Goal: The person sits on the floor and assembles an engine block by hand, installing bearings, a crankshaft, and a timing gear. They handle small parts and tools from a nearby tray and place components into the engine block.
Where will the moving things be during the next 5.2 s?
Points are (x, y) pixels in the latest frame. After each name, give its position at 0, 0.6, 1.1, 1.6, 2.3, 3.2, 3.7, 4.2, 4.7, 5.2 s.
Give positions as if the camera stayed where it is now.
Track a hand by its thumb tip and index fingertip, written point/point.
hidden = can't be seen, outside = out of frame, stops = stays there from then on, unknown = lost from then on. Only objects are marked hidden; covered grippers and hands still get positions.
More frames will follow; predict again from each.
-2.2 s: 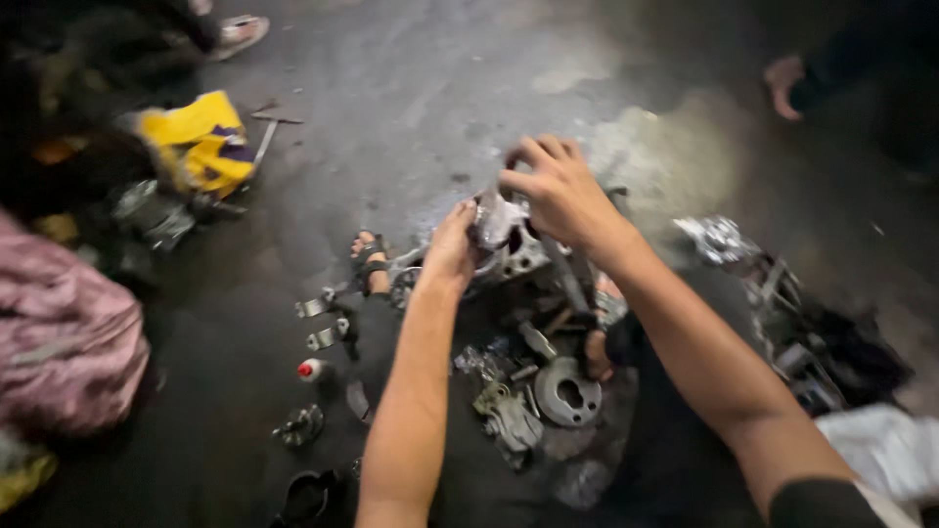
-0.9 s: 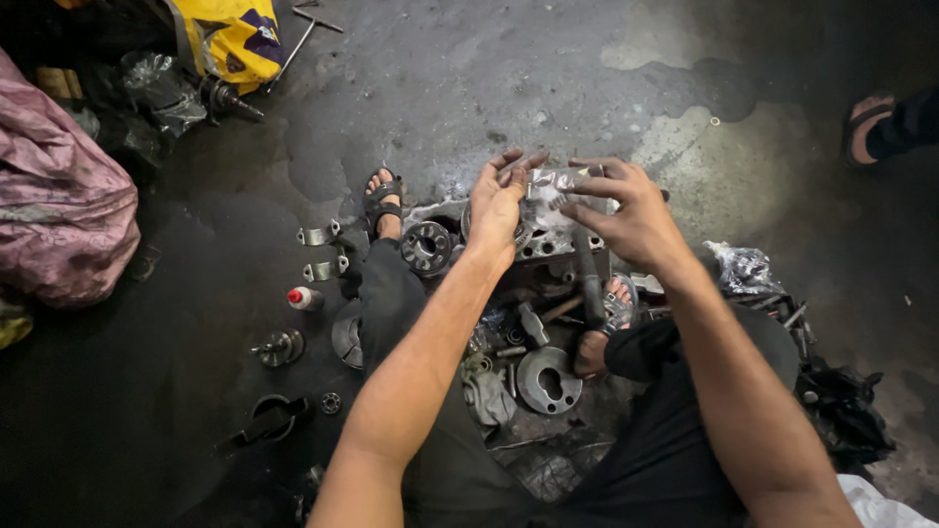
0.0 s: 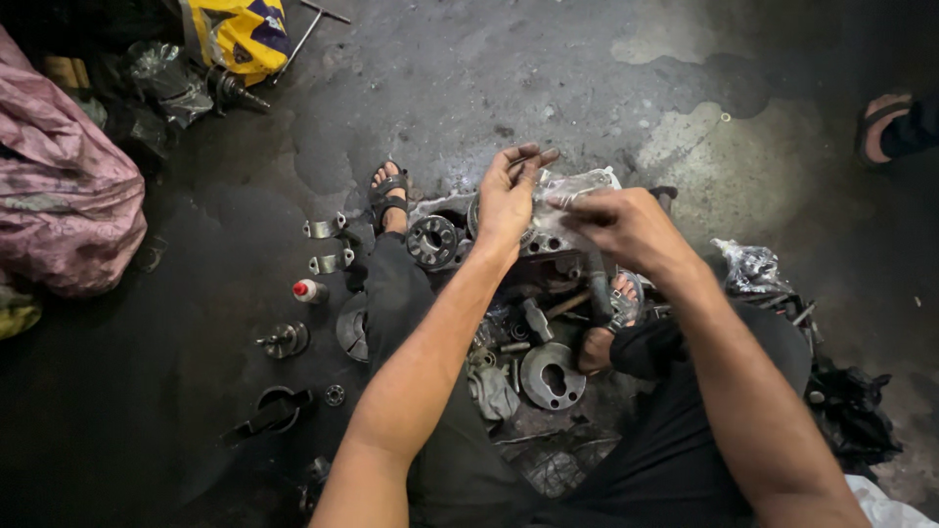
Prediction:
clear plastic packet with pale label: (565, 198) (556, 217) (553, 216) (549, 210) (526, 192) (832, 374) outside hidden hidden hidden
left hand: (537, 160)/(540, 151) (537, 168)/(550, 163) (534, 163)/(548, 157) (527, 160)/(542, 154) (493, 150)/(502, 140) (503, 165)/(505, 153) (497, 166)/(502, 148) (493, 165)/(498, 155) (528, 213)/(535, 174) (429, 204)/(440, 177)
right hand: (570, 228)/(564, 210) (563, 242)/(551, 227) (557, 233)/(553, 211) (544, 230)/(547, 216) (670, 146)/(634, 173) (890, 400)/(898, 384) outside (864, 406)/(873, 368) (546, 170)/(527, 190) (433, 145)/(420, 182)

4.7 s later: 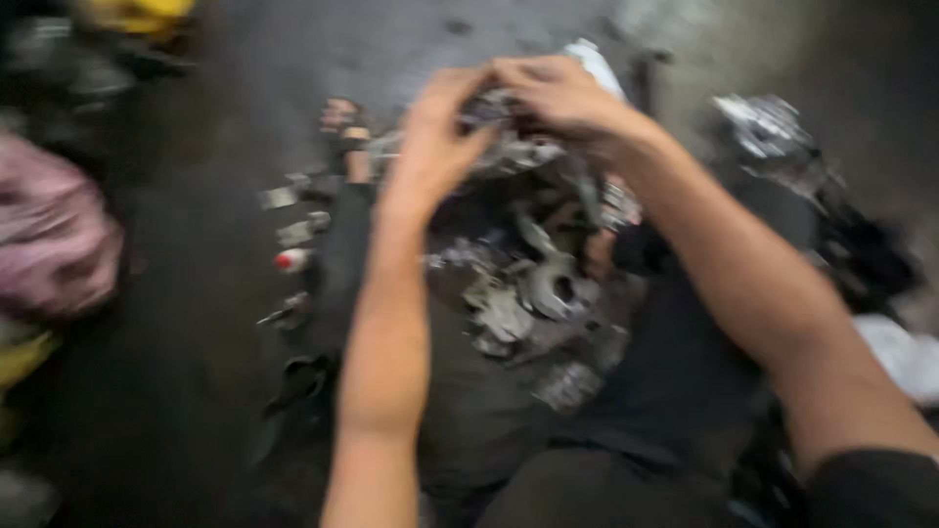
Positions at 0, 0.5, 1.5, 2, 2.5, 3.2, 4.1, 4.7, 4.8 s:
left hand: (488, 125)/(486, 73) (377, 140)/(381, 104) (342, 132)/(337, 119) (363, 103)/(354, 99) (422, 115)/(409, 89) (446, 95)/(430, 94) (450, 135)/(448, 110) (449, 139)/(443, 121) (450, 140)/(443, 123)
right hand: (498, 65)/(483, 96) (356, 66)/(359, 116) (351, 69)/(352, 92) (361, 56)/(362, 81) (495, 50)/(488, 33) (503, 153)/(511, 150) (526, 119)/(526, 110) (506, 127)/(501, 89) (505, 125)/(500, 87)

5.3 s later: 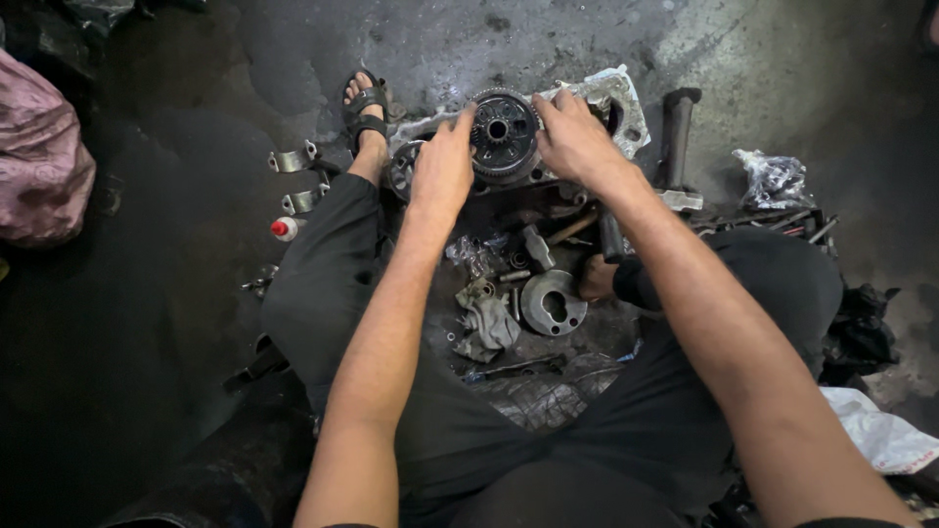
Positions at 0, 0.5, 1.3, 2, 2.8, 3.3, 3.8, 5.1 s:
small dark coil spring: hidden hidden (516, 106) (516, 105) (522, 117) (527, 115) (528, 121) hidden
left hand: (473, 149)/(470, 112) (473, 153)/(467, 119) (508, 119)/(510, 101) (510, 119)/(506, 98) (514, 135)/(508, 101) (516, 134)/(514, 101) (518, 138)/(513, 106) (517, 149)/(515, 99)
right hand: (539, 135)/(537, 92) (548, 105)/(546, 84) (528, 110)/(523, 100) (525, 107)/(524, 97) (531, 125)/(526, 98) (537, 126)/(531, 96) (535, 131)/(528, 102) (527, 142)/(529, 109)

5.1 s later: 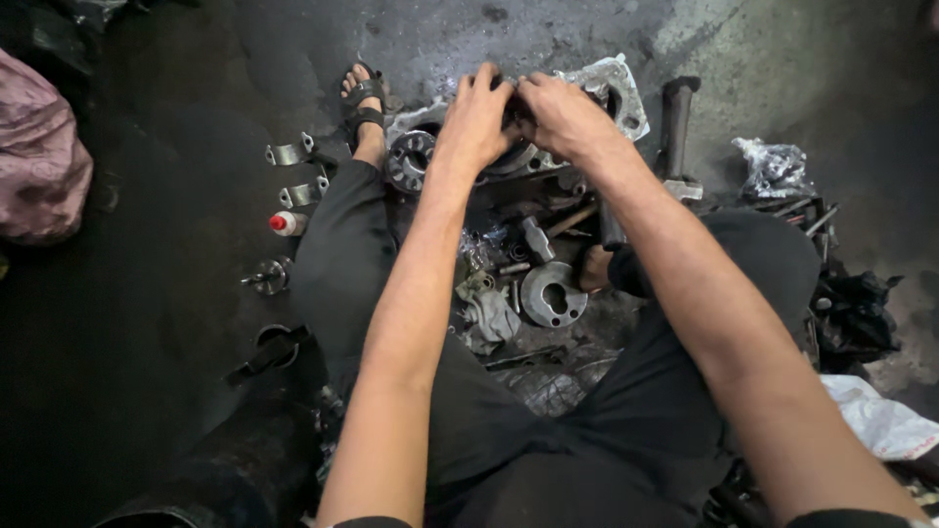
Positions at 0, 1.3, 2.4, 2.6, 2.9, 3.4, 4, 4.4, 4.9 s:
large round toothed gear: (511, 129) (495, 119) (489, 129) stops
left hand: (515, 135)/(513, 83) (468, 146)/(460, 105) (476, 121)/(476, 101) (476, 121)/(471, 100) (474, 132)/(465, 106) (465, 142)/(461, 113) (459, 139)/(460, 114) (458, 138)/(463, 117) (463, 141)/(462, 106)
right hand: (525, 128)/(527, 94) (508, 112)/(531, 54) (494, 131)/(489, 101) (483, 120)/(480, 94) (494, 128)/(485, 101) (487, 139)/(479, 110) (482, 140)/(483, 109) (485, 141)/(479, 116) (483, 136)/(479, 102)

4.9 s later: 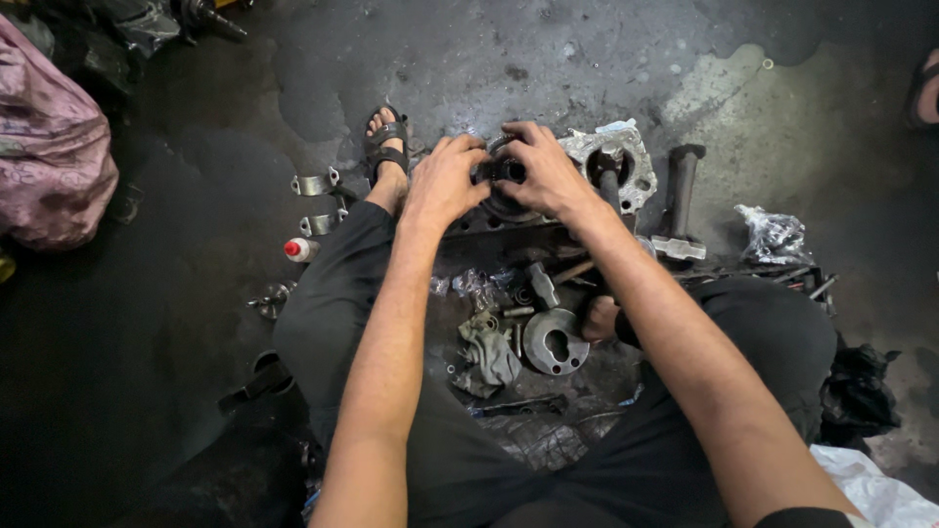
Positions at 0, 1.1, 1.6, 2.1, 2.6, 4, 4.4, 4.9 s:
large round toothed gear: (505, 179) (493, 181) (506, 185) (521, 178) (490, 181) (530, 183) stops
clear parts packet with red label: hidden hidden hidden hidden (827, 403) (736, 411) (734, 411) (776, 377)
left hand: (483, 190)/(485, 158) (480, 184)/(483, 164) (474, 172)/(491, 158) (505, 163)/(495, 126) (465, 172)/(447, 124) (412, 149)/(408, 122) (419, 153)/(415, 128) (481, 165)/(484, 143)
right hand: (502, 187)/(502, 156) (506, 186)/(500, 153) (514, 180)/(499, 153) (583, 195)/(582, 171) (556, 287)/(552, 267) (746, 397)/(763, 392) (760, 399)/(769, 393) (811, 386)/(813, 375)

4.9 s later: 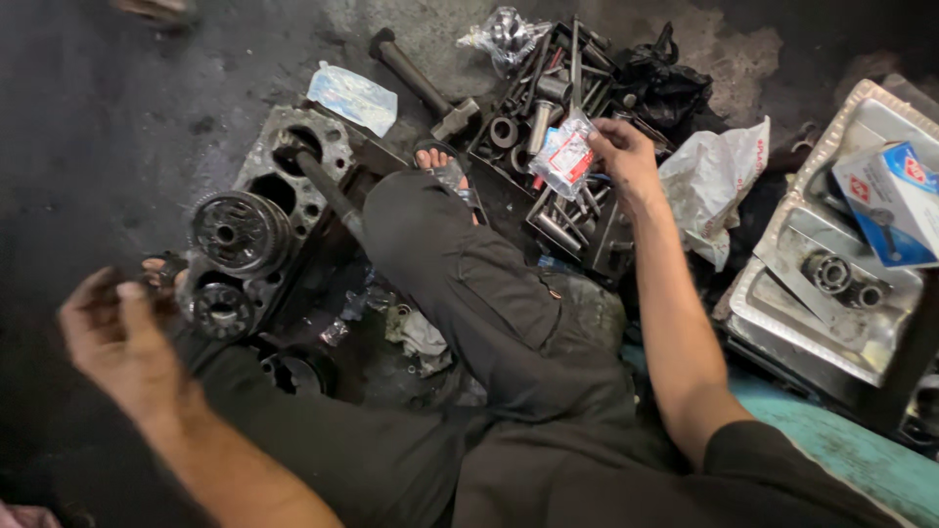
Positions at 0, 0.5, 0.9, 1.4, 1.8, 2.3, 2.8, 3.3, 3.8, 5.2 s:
clear parts packet with red label: (566, 154) (468, 221) (424, 266) (376, 218) (340, 224) (111, 349) (67, 380) (31, 405) (1, 426) hidden
left hand: (135, 289)/(115, 273) (329, 245)/(327, 214) (375, 295)/(345, 223) (353, 254)/(340, 230) (354, 259)/(341, 235) (51, 377)/(81, 345) outside outside outside (392, 364)/(385, 339)
right hand: (590, 136)/(588, 124) (467, 188)/(433, 183) (415, 242)/(389, 234) (414, 240)/(383, 254) (387, 278)/(390, 270) (425, 299)/(414, 287) (512, 263)/(520, 257) (556, 221)/(566, 215) (551, 189)/(558, 177) (579, 190)/(589, 191)

